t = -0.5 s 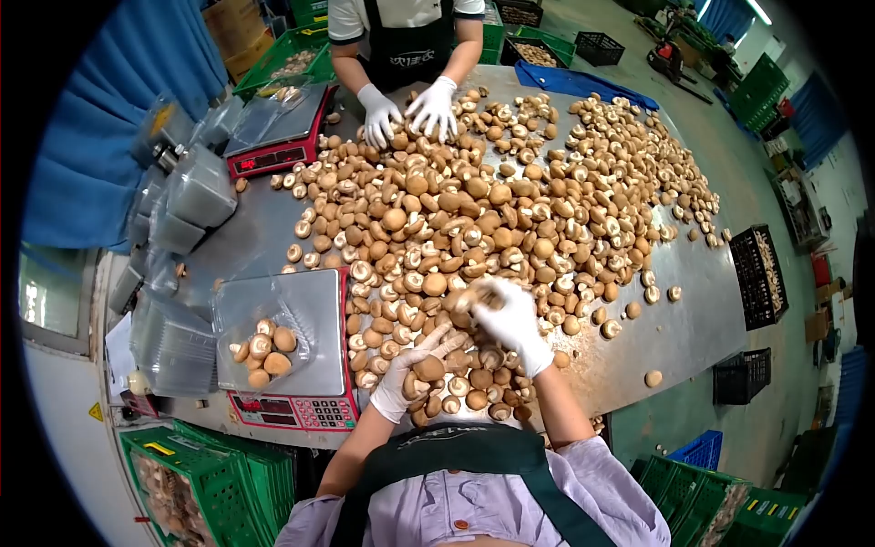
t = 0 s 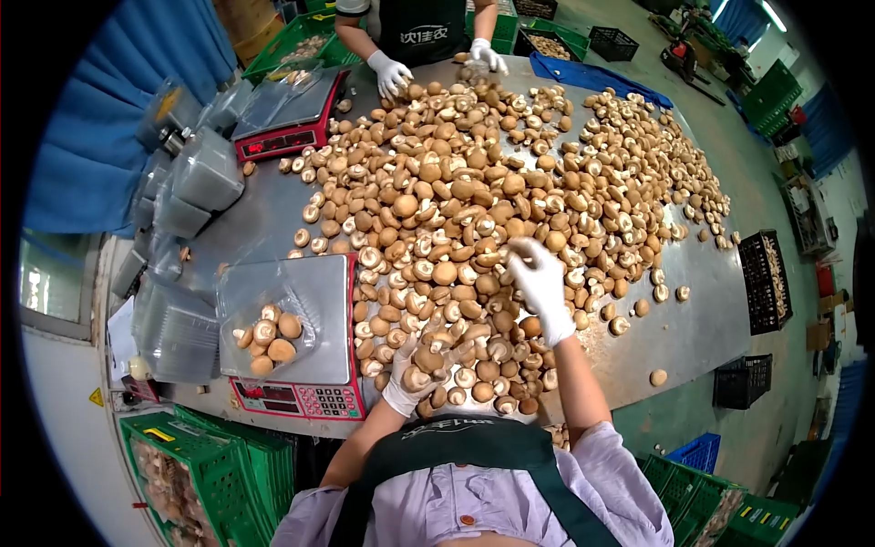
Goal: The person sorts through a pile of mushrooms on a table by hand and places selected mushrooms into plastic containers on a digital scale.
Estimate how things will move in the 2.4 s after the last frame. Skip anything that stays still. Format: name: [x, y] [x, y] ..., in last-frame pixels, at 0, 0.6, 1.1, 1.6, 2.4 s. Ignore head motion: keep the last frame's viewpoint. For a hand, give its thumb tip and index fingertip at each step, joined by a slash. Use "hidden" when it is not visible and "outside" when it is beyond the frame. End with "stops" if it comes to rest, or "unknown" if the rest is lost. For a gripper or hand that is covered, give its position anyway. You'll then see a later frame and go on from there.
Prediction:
handful of brown mushrooms: [428, 362] [411, 362] [406, 360] [423, 361] [403, 345]
brown mushroom: hidden hidden [507, 226] [459, 284] [404, 330]
left hand: [408, 333]/[443, 319] [409, 325]/[421, 334] [404, 328]/[421, 324] [415, 318]/[450, 316] [380, 316]/[414, 309]
right hand: [508, 260]/[510, 244] [471, 261]/[480, 225] [504, 234]/[502, 212] [461, 297]/[459, 265] [439, 253]/[444, 224]

